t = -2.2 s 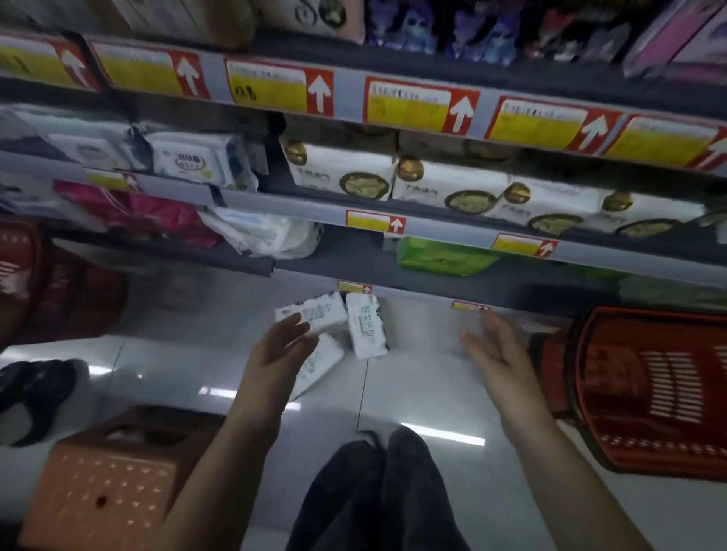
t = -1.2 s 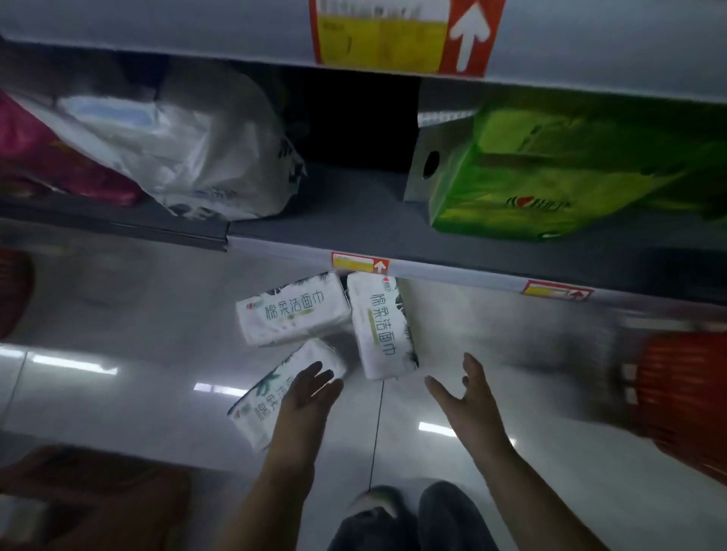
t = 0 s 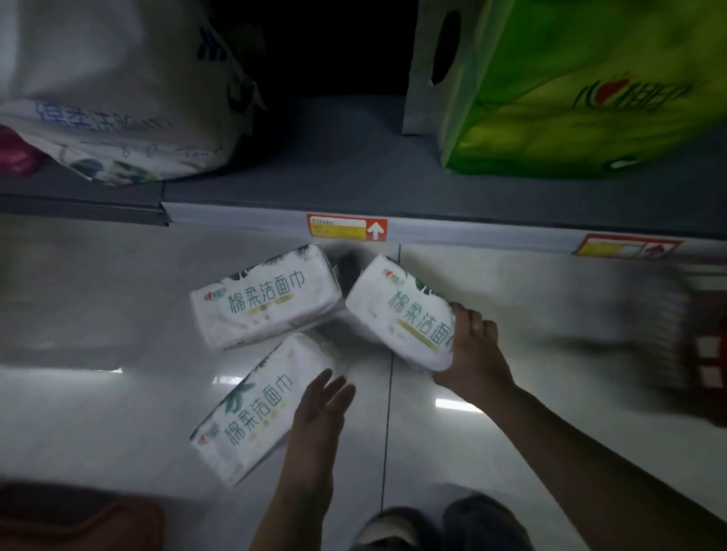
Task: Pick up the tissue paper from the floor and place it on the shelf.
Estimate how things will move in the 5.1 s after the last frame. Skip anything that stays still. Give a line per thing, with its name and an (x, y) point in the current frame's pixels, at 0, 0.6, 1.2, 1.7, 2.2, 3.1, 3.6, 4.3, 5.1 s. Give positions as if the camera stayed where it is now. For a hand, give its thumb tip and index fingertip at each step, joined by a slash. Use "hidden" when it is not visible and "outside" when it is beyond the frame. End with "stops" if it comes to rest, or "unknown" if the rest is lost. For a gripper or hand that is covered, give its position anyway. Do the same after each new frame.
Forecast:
white and green leaf-print tissue pack: (406, 312) (541, 486) hidden hidden hidden hidden hidden hidden hidden
left hand: (358, 388)/(340, 362) (395, 411)/(373, 374) outside/(451, 438) unknown
right hand: (426, 372)/(451, 305) (506, 434)/(481, 345) outside unknown

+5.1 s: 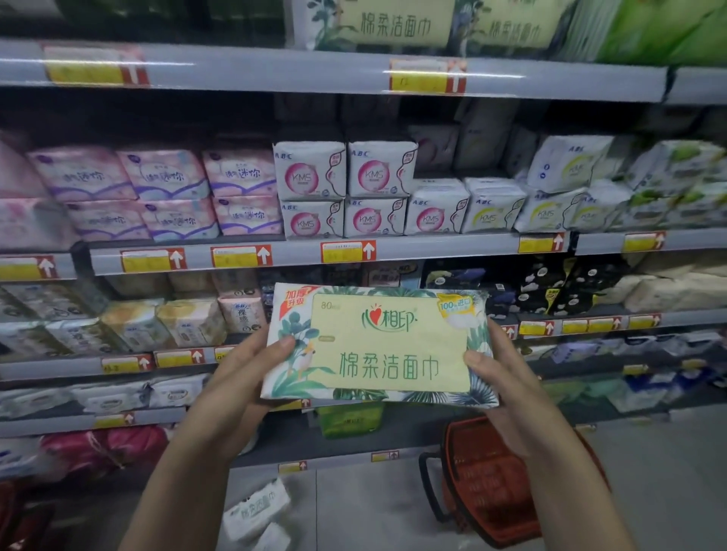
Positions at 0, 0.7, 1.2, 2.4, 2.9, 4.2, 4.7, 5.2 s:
white and green leaf-print tissue pack: (379, 344) (395, 278) (431, 204) (590, 28) outside (537, 14) (536, 15) (548, 9)
left hand: (298, 367)/(312, 330) (302, 291)/(316, 260) (325, 201)/(352, 182) (548, 13)/(513, 9) outside (489, 15)/outside (483, 20)/outside outside
right hand: (445, 363)/(465, 313) (491, 284)/(522, 251) (548, 195)/(581, 153) (667, 39)/(710, 9) outside (594, 30)/outside (591, 30)/(619, 4) (613, 10)/outside

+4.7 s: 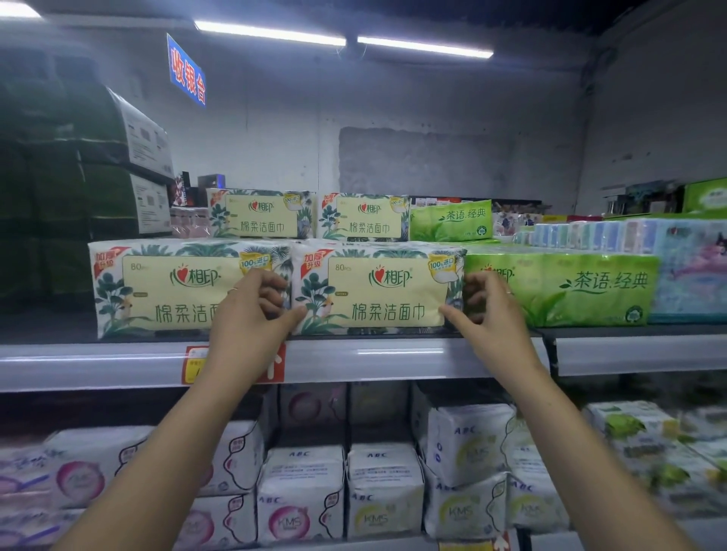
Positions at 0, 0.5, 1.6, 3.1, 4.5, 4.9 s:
left hand: (305, 302)/(285, 287) (289, 292)/(277, 277) outside/(0, 294) outside outside outside
right hand: (439, 303)/(460, 281) (443, 293)/(460, 263) (286, 337)/(315, 286) outside outside outside

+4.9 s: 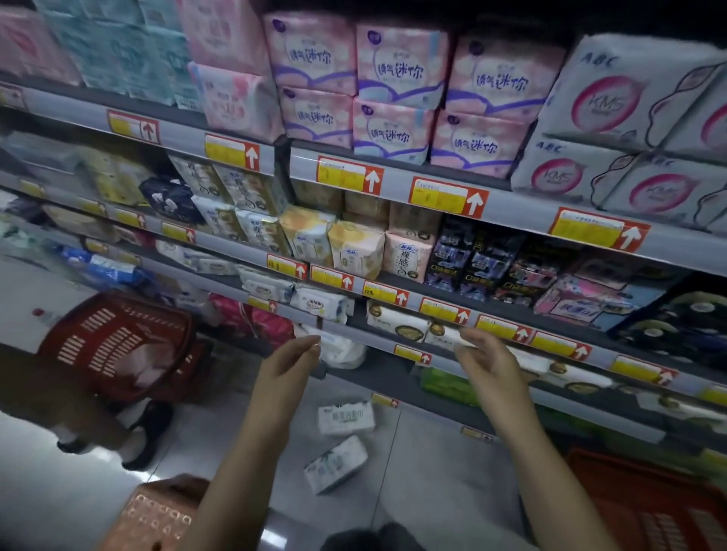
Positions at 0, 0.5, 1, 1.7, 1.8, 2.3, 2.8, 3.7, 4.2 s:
white and green leaf-print tissue pack: (335, 464) (335, 464) (335, 464) (335, 464) (335, 464) (335, 464) (336, 464) (339, 468) (350, 470)
left hand: (317, 350)/(322, 338) (320, 382)/(325, 374) (307, 417)/(309, 413) (304, 445)/(304, 442) (303, 448)/(303, 444) (311, 453)/(299, 454) (300, 458)/(310, 474) (312, 456)/(317, 463) (321, 451)/(325, 464)
right hand: (453, 342)/(452, 327) (415, 380)/(416, 368) (400, 408)/(401, 400) (377, 444)/(381, 434) (374, 444)/(379, 436) (365, 445)/(376, 443) (353, 430)/(350, 443) (357, 444)/(353, 451) (374, 448)/(367, 458)

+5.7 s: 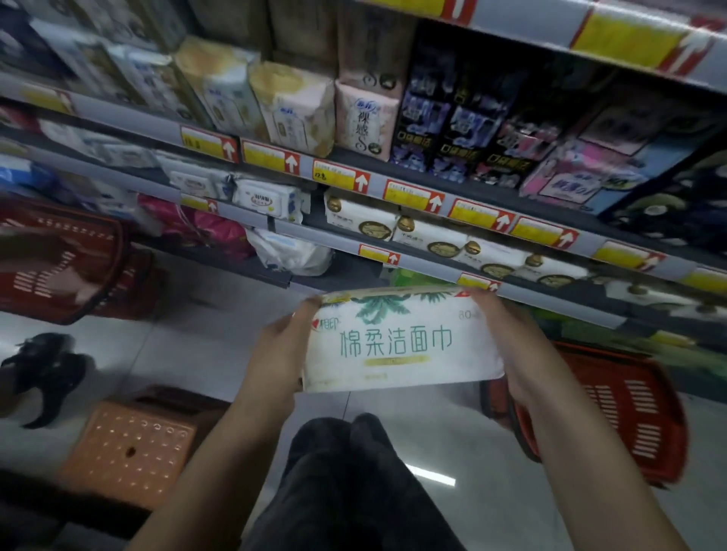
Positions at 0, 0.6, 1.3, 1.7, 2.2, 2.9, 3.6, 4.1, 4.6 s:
white and green leaf-print tissue pack: (402, 340) (490, 343) (644, 243) hidden hidden hidden hidden hidden hidden
left hand: (315, 293)/(329, 318) (355, 187)/(342, 249) (403, 121)/(398, 118) (479, 156)/(423, 34) (558, 157)/(472, 88) unknown
right hand: (471, 285)/(457, 304) (626, 243)/(560, 258) outside/(680, 202) outside/(710, 210) outside outside unknown

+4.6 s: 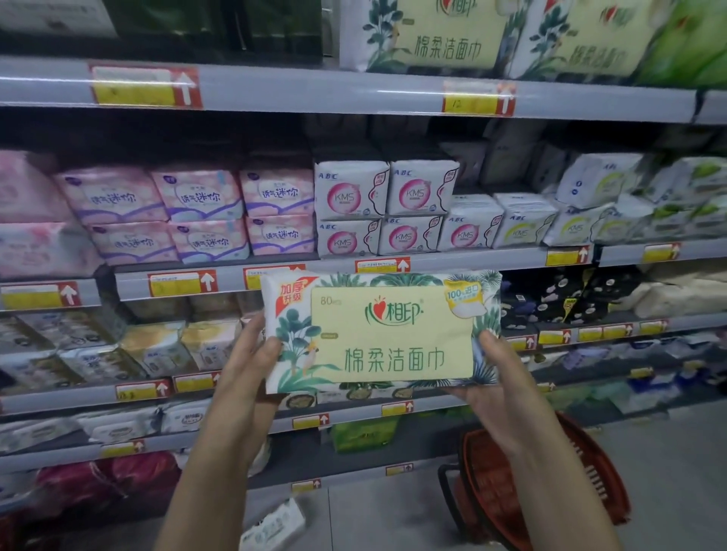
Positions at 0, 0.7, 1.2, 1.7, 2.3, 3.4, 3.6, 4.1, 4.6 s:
white and green leaf-print tissue pack: (382, 332) (410, 232) (464, 119) outside outside outside stops
left hand: (283, 345)/(280, 308) (301, 236)/(307, 211) (370, 114)/(359, 100) outside outside outside outside outside outside
right hand: (480, 340)/(445, 313) (521, 249)/(489, 227) (584, 128)/(540, 130) (567, 28)/(552, 15) outside outside outside outside outside

